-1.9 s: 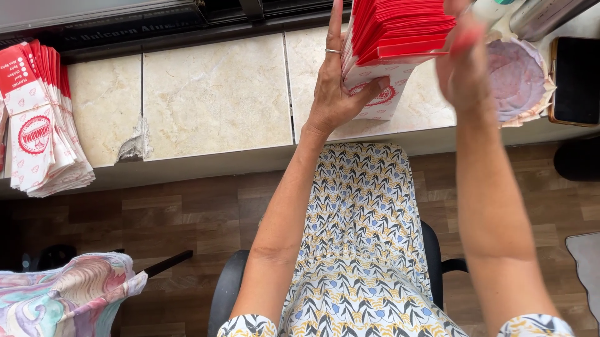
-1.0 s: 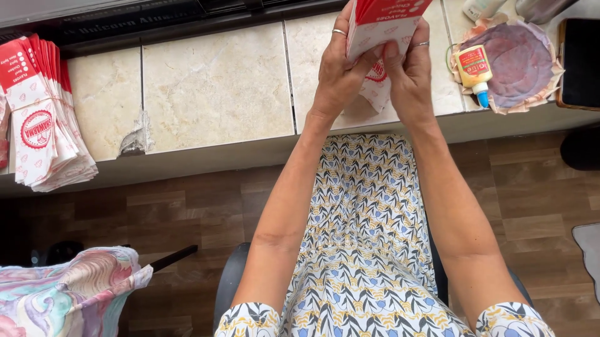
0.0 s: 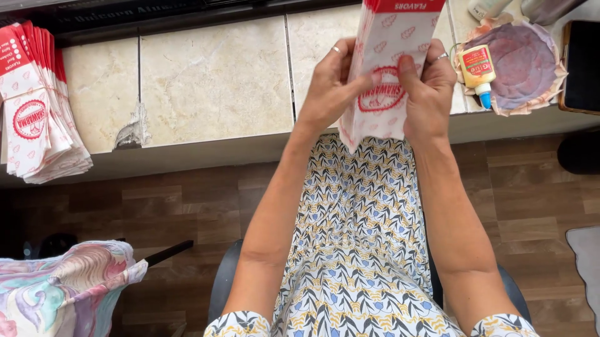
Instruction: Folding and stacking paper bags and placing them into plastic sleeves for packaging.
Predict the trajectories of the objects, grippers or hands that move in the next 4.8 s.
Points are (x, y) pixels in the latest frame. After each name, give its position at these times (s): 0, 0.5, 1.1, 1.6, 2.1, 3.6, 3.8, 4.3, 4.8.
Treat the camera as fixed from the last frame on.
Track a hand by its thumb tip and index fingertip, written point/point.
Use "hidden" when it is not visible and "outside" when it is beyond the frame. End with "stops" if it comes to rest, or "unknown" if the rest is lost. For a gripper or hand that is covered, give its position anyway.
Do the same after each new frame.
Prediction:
stack of red and white paper bags: (386, 66) (364, 100) (356, 108) (376, 115) (375, 115) (352, 120) (353, 115) (366, 46) (369, 47)
left hand: (379, 75)/(370, 48) (356, 113)/(351, 98) (352, 131)/(351, 116) (378, 151)/(373, 120) (377, 150)/(370, 118) (326, 120)/(335, 129) (348, 124)/(338, 115) (351, 56)/(345, 20) (368, 66)/(327, 7)
right hand: (401, 55)/(405, 46) (371, 116)/(378, 106) (388, 121)/(398, 93) (376, 133)/(378, 121) (374, 136)/(379, 122) (368, 119)/(375, 110) (370, 114)/(376, 97) (378, 48)/(400, 6) (376, 65)/(388, 28)

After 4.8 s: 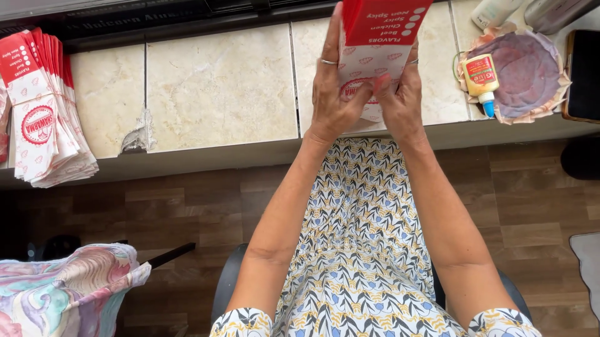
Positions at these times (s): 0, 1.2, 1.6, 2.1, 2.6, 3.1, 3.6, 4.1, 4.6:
stack of red and white paper bags: (375, 56) (384, 54) (389, 60) (396, 64) (389, 70) (377, 60) (387, 56) (359, 124) (359, 158)
left hand: (374, 74)/(335, 17) (388, 72)/(344, 5) (427, 26)/outside (437, 38)/outside (436, 41)/(405, 10) (362, 86)/(353, 52) (381, 83)/(364, 62) (354, 133)/(351, 131) (350, 153)/(347, 143)
right hand: (382, 74)/(394, 38) (389, 67)/(399, 51) (382, 72)/(401, 27) (384, 64)/(412, 11) (359, 70)/(373, 37) (362, 61)/(379, 35) (384, 62)/(397, 49) (369, 139)/(368, 133) (369, 174)/(369, 164)

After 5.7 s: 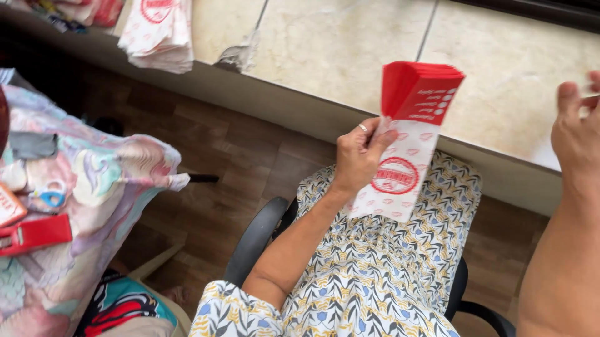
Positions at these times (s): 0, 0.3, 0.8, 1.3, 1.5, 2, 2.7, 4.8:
stack of red and white paper bags: (408, 140) (420, 103) (451, 78) (460, 79) (459, 81) (449, 70) (446, 75) (442, 65)
left hand: (396, 135)/(395, 125) (402, 94)/(402, 87) (389, 50)/(356, 32) (418, 46)/(432, 28) (417, 49)/(431, 30) (419, 45)/(433, 25) (434, 87)/(433, 19) (217, 14)/outside
right hand: (550, 87)/(558, 80) (431, 156)/(425, 143) (480, 90)/(473, 82) (476, 92)/(468, 85) (490, 91)/(483, 60) (433, 87)/(456, 45) (461, 94)/(500, 53) unknown

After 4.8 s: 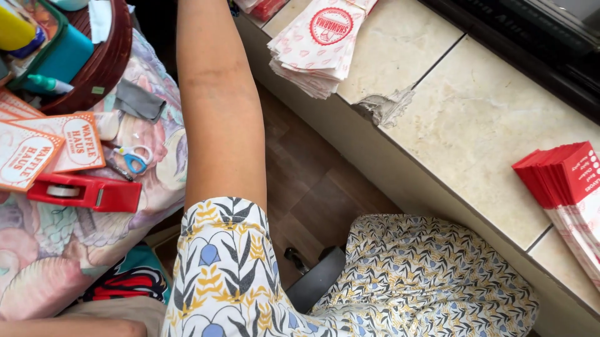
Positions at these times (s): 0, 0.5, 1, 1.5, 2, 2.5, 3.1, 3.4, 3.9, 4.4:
green pack of plastic sleeves: hidden hidden hidden (443, 90) (442, 83) (429, 80) (389, 64) (394, 67) stops
clear plastic sleeve: hidden hidden hidden hidden hidden hidden (572, 135) (592, 191) outside outside

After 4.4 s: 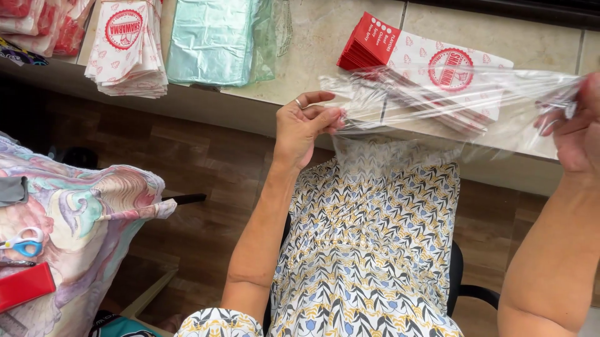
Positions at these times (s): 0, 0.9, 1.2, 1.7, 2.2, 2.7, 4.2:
stack of red and white paper bags: (427, 71) (427, 71) (427, 71) (419, 73) (422, 82) (485, 47) (508, 44)
clear plastic sleeve: (441, 110) (377, 170) (369, 168) (408, 176) (434, 185) (417, 161) (415, 149)
left hand: (340, 112)/(334, 99) (327, 150)/(314, 132) (314, 143)/(309, 146) (409, 95)/(390, 95) (427, 92)/(413, 100) (454, 65)/(425, 42) (483, 59)/outside
right hand: (592, 81)/(570, 82) (426, 160)/(438, 156) (419, 164)/(420, 158) (424, 59)/(432, 33) (410, 75)/(431, 66) (473, 33)/(501, 13) (509, 48)/(595, 7)

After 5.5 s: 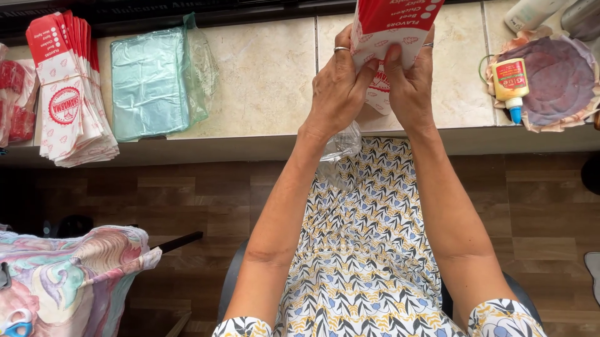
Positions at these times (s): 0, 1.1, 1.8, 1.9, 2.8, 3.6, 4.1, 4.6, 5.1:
stack of red and white paper bags: (386, 47) (387, 48) (406, 61) (406, 67) (385, 52) (390, 51) (395, 77) (392, 110) (398, 118)
clear plastic sleeve: (340, 153) (344, 160) (333, 164) (334, 167) (340, 153) (349, 159) (340, 178) (331, 208) (324, 211)
left hand: (369, 60)/(357, 27) (373, 58)/(353, 26) (381, 98)/(374, 75) (381, 103)/(374, 83) (366, 83)/(349, 28) (366, 74)/(344, 21) (383, 92)/(376, 75) (374, 133)/(370, 120) (371, 152)/(369, 138)
right hand: (394, 46)/(410, 16) (392, 45)/(406, 31) (423, 54)/(439, 38) (427, 57)/(442, 39) (392, 57)/(407, 37) (400, 56)/(413, 37) (410, 75)/(434, 47) (406, 103)/(422, 83) (413, 109)/(434, 93)

